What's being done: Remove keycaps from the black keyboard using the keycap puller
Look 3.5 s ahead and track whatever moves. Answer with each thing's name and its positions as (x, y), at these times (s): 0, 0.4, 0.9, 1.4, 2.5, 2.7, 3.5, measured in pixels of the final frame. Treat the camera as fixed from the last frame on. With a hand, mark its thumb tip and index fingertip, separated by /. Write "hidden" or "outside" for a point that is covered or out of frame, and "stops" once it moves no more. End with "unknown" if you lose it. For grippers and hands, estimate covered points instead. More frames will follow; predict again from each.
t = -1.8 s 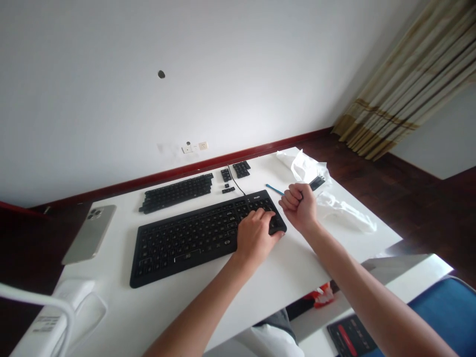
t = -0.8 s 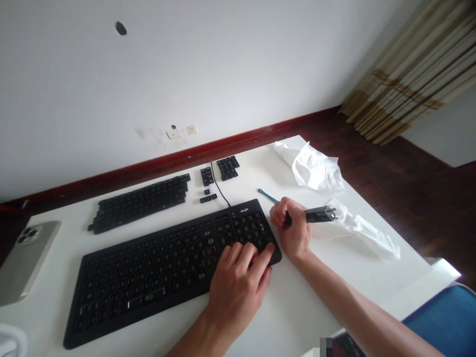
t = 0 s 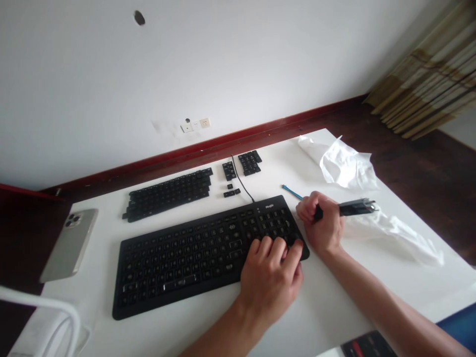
black keycap puller: (346, 209) (333, 206) (337, 204) (361, 207) (329, 205) (342, 211) (349, 213)
left hand: (296, 260)/(302, 242) (298, 262)/(297, 247) (302, 260)/(295, 234) (299, 260)/(297, 235) (297, 259)/(295, 240) (300, 262)/(302, 248) (299, 258)/(297, 241)
right hand: (316, 195)/(316, 216) (304, 197)/(308, 215) (305, 198)/(309, 214) (321, 203)/(332, 223) (296, 210)/(313, 226) (308, 204)/(321, 223) (314, 209)/(324, 224)

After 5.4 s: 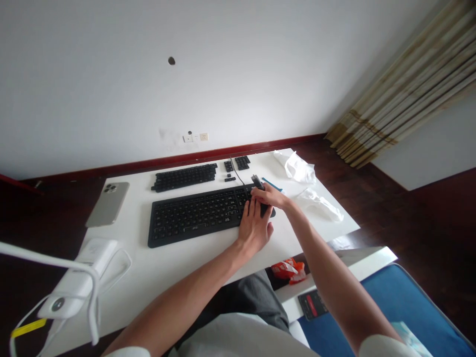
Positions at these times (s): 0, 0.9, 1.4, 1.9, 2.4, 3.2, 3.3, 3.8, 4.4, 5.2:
black keycap puller: (259, 185) (291, 179) (254, 190) (286, 181) (294, 181) (279, 198) (279, 197) (274, 193) stops
right hand: (250, 193)/(262, 199) (279, 183)/(285, 191) (249, 197)/(260, 201) (271, 185)/(281, 192) (281, 183)/(286, 192) (283, 203)/(282, 194) (282, 203)/(281, 193) (267, 204)/(267, 202) stops

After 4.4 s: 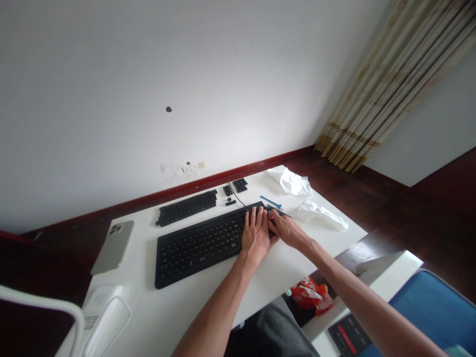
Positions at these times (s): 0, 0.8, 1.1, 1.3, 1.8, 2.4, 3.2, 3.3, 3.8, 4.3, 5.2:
black keycap: hidden hidden hidden hidden hidden (275, 221) (275, 215) (275, 216) (281, 210) (250, 187) (249, 187)
left hand: (276, 232)/(266, 211) (274, 232)/(266, 211) (275, 231)/(267, 211) (274, 231)/(267, 211) (275, 230)/(269, 211) (274, 227)/(274, 216) (271, 219)/(271, 223) (272, 220)/(271, 223) (272, 218)/(274, 219) (251, 205)/(256, 206) (249, 203)/(254, 204)
right hand: (268, 221)/(272, 222) (270, 222)/(271, 219) (272, 224)/(270, 221) (274, 224)/(269, 221) (275, 222)/(274, 219) (277, 218)/(274, 217) (277, 216)/(274, 213) (278, 216)/(274, 213) (280, 210)/(279, 206) (252, 188)/(251, 186) (261, 200)/(260, 200)

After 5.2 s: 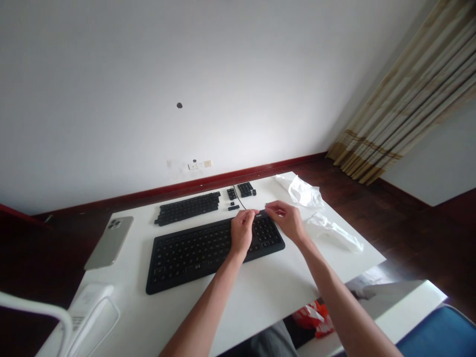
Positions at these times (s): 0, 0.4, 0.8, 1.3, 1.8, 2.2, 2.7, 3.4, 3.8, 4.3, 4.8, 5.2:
left hand: (253, 210)/(258, 212) (265, 218)/(271, 221) (274, 222)/(280, 224) (265, 222)/(271, 219) (266, 233)/(279, 231) stops
right hand: (266, 208)/(265, 208) (271, 224)/(268, 221) (277, 225)/(273, 230) (286, 233)/(285, 238) (280, 239)/(280, 243) stops

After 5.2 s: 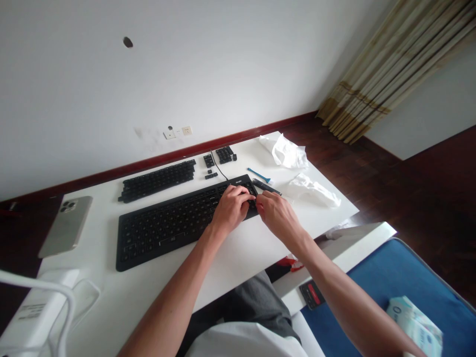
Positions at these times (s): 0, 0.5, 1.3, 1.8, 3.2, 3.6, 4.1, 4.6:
left hand: (245, 199)/(258, 198) (245, 200)/(258, 198) (245, 201)/(258, 199) (244, 200)/(257, 195) (253, 197)/(254, 201) stops

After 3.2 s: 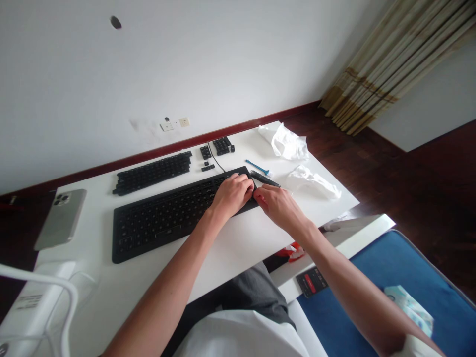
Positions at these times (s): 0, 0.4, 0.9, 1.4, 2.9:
left hand: (250, 189)/(251, 194) (251, 188)/(250, 193) (249, 189)/(250, 193) (248, 187)/(251, 192) (144, 281)/(134, 263)
right hand: (259, 195)/(257, 203) (261, 197)/(259, 203) (258, 197)/(259, 204) (259, 194)/(260, 203) (267, 198)/(267, 196)

